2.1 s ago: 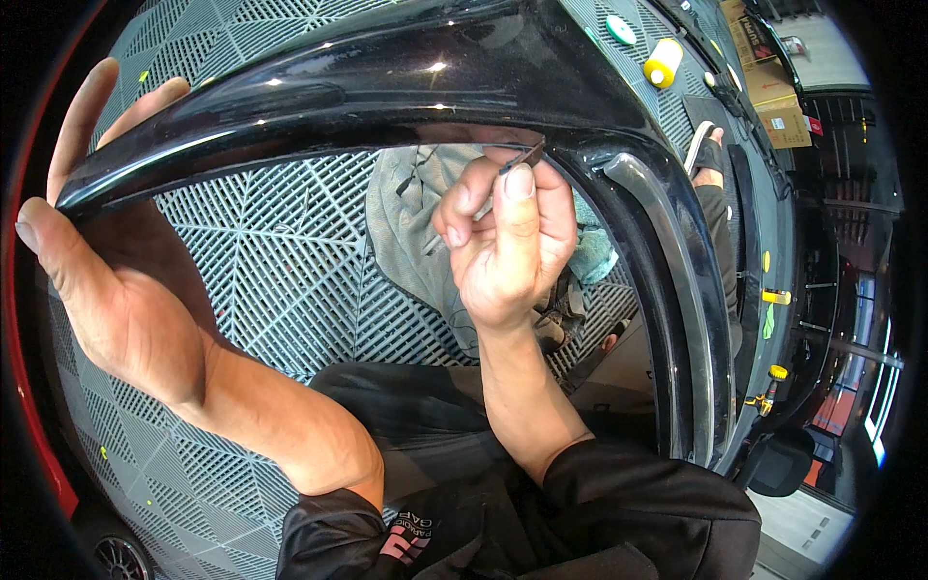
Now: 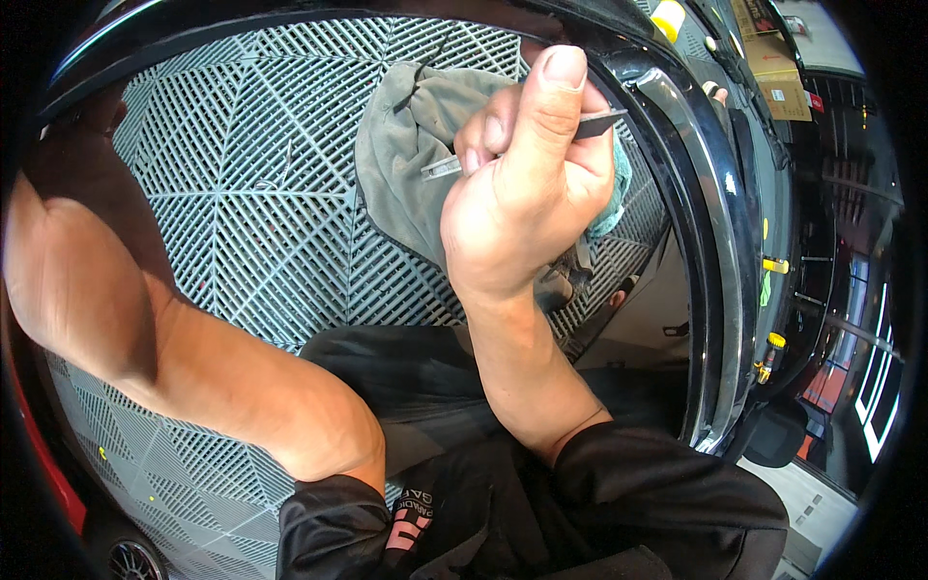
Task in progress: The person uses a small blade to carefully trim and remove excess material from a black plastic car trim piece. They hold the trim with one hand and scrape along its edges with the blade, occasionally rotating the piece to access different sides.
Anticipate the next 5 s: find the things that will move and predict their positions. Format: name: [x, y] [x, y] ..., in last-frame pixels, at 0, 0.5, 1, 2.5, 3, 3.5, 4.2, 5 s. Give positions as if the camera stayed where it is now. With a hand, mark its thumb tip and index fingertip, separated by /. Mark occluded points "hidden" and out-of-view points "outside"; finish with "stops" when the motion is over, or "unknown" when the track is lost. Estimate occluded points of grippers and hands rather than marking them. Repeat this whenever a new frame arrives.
small utility knife: [580, 129] [486, 147] [497, 67] [468, 36] [484, 36] [497, 41] [522, 46] [536, 56]
right hand: [575, 60]/[517, 73] [441, 107]/[427, 86] [464, 74]/[405, 79] [464, 67]/[395, 62] [483, 70]/[409, 70] [496, 71]/[424, 73] [520, 76]/[443, 81] [537, 78]/[459, 81]

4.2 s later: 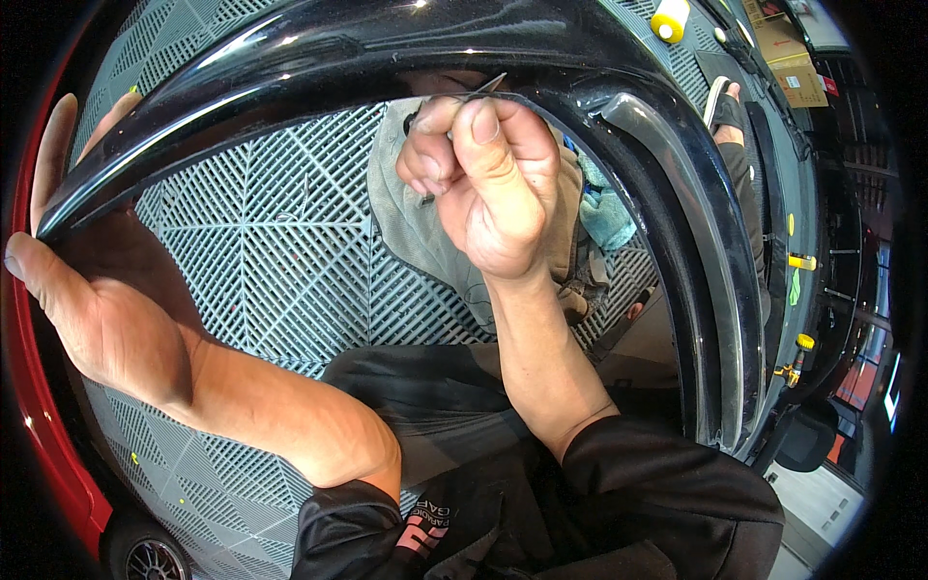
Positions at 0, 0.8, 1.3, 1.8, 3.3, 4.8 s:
glossy black car trim piece: [531, 42] [535, 42] [532, 42] [528, 38] [218, 68] [577, 78]
small utility knife: [481, 93] [499, 97] [495, 102] hidden [464, 272] [206, 21]
right hand: [481, 125]/[412, 138] [502, 121]/[430, 133] [489, 126]/[435, 144] [454, 168]/[478, 132] [466, 263]/[431, 217] [280, 205]/[208, 52]

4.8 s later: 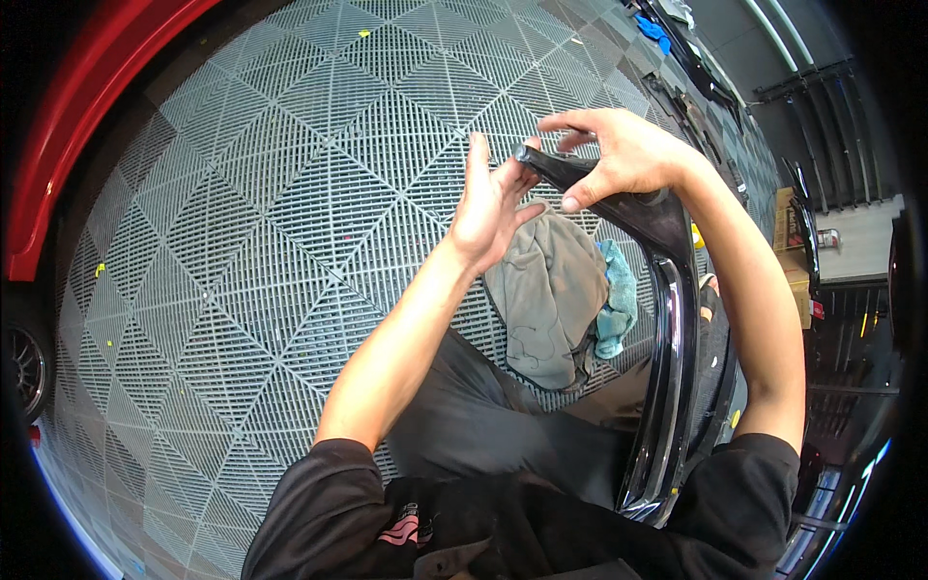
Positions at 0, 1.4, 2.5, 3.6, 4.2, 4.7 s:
glossy black car trim piece: [652, 229] [551, 170] [596, 146] [586, 184] stops
small utility knife: [583, 135] [580, 172] [587, 81] [556, 107] [556, 108] [548, 99]
left hand: [470, 131]/[535, 148] [259, 371]/[228, 373] [610, 164]/[601, 109] [605, 196]/[621, 148] stops
right hand: [574, 209]/[552, 128] [571, 214]/[553, 145] [609, 91]/[575, 71] [588, 113]/[544, 98] [591, 113]/[543, 99] [586, 104]/[529, 89]

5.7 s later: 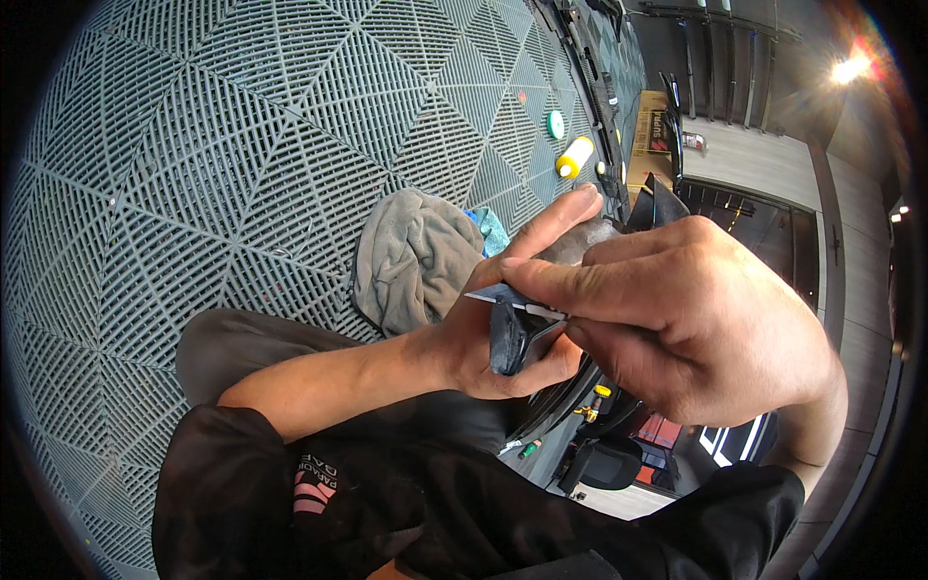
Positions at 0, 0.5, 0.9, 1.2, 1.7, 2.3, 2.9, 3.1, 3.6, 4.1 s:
glossy black car trim piece: [534, 325] [576, 251] [578, 252] [579, 255] [579, 259] [584, 266] [591, 278] stops
small utility knife: [542, 310] [545, 318] [547, 323] [549, 329] [550, 338] [550, 351] [589, 386] [583, 390] [573, 376] [569, 376]
left hand: [574, 361]/[577, 218] [575, 358]/[579, 198] [577, 358]/[582, 198] [577, 357]/[582, 194] [577, 357]/[585, 191] [579, 353]/[583, 194] [597, 346]/[590, 184] [594, 364]/[591, 187] [598, 354]/[589, 179] [602, 355]/[586, 177]
right hand: [608, 332]/[520, 267] [611, 340]/[519, 279] [610, 344]/[523, 280] [617, 353]/[536, 293] [613, 367]/[525, 301] [614, 385]/[526, 310] [637, 409]/[610, 353] [607, 425]/[600, 356] [605, 412]/[587, 338] [607, 403]/[584, 337]

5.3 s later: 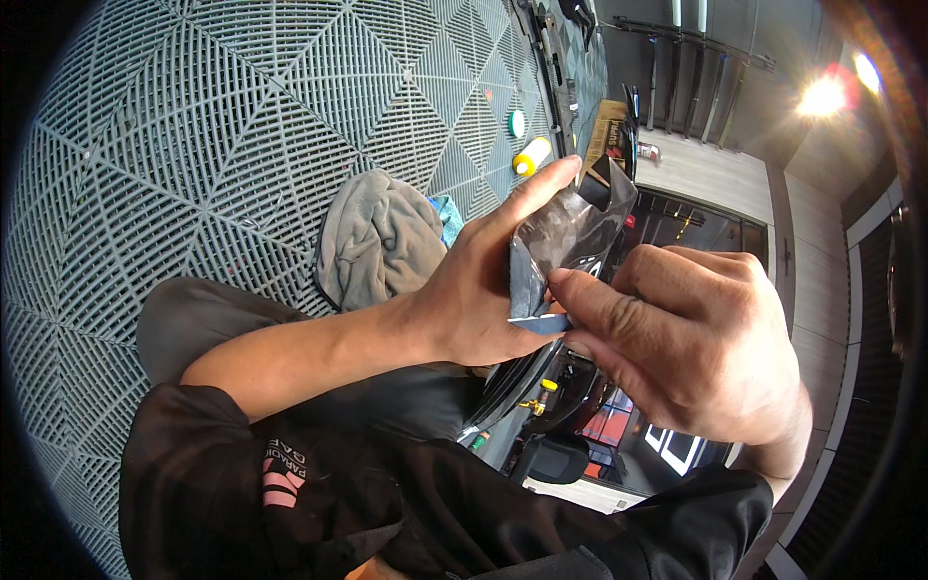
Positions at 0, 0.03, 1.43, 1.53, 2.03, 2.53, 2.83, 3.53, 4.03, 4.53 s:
glossy black car trim piece: [568, 239] [568, 240] [560, 224] [555, 267] [548, 232] [524, 255] [557, 224] [565, 224] stops
small utility knife: [555, 323] [555, 324] [596, 252] [587, 252] [632, 224] [562, 270] [565, 302] stops
left hand: [577, 321]/[569, 155] [576, 318]/[569, 154] [565, 298]/[571, 152] [565, 297]/[572, 149] [556, 300]/[579, 157] [559, 305]/[571, 156] [571, 314]/[577, 152] stops
right hand: [595, 347]/[571, 287] [594, 345]/[571, 285] [608, 280]/[602, 238] [597, 286]/[584, 237] [577, 263]/[614, 223] [581, 297]/[561, 237] [596, 324]/[571, 262] [595, 321]/[564, 258] [580, 320]/[560, 256] [582, 329]/[569, 261]

